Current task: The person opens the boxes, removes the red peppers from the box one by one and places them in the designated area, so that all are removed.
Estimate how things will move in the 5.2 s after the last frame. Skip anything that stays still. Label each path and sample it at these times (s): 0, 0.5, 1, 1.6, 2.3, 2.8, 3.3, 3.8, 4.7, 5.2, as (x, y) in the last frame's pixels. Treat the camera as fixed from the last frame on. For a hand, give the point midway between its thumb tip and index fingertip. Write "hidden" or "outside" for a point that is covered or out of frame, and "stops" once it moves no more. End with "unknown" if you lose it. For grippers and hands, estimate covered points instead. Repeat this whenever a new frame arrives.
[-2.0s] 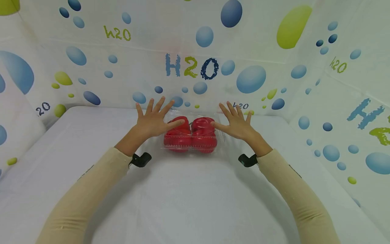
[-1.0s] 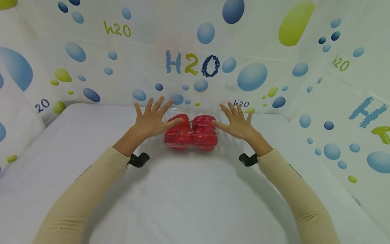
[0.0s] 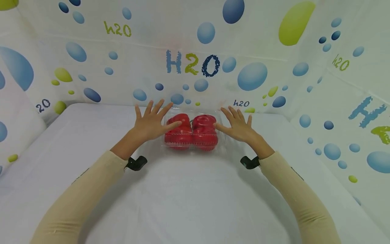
right hand: (214, 117) (212, 121) (211, 127) (210, 132) (210, 134) stops

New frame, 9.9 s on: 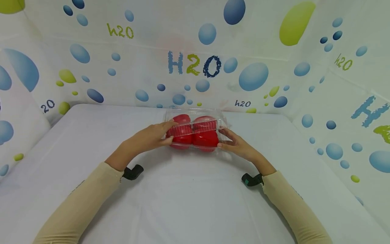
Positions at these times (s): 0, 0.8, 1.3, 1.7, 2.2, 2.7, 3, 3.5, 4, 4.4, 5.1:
left hand: (170, 134) (168, 133) (164, 129) (164, 127) (162, 118) (158, 115) (157, 116) (160, 121) (159, 126) stops

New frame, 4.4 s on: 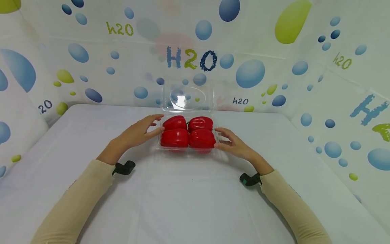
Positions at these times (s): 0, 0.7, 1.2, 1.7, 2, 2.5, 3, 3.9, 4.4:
right hand: (210, 138) (211, 137) (210, 137) (207, 138) (205, 139) (200, 139) stops

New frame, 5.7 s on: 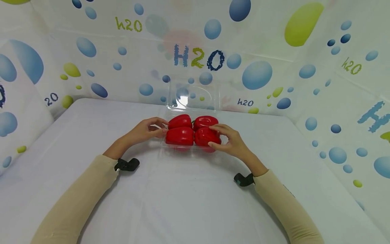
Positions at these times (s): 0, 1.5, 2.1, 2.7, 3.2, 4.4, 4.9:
red bell pepper: (207, 137) (211, 136) (212, 135) (214, 135) (223, 128) (232, 126) (234, 126)
right hand: (205, 136) (210, 131) (212, 129) (213, 129) (222, 123) (231, 120) (233, 121)

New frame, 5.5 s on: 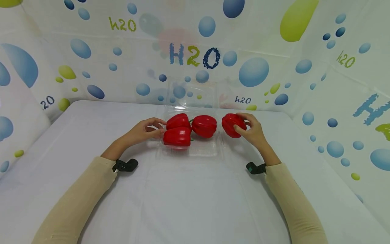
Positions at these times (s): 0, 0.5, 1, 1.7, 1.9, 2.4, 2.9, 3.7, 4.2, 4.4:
right hand: (231, 120) (231, 123) (231, 124) (231, 124) (231, 124) (231, 123) (232, 122) (228, 121) (224, 123) (221, 124)

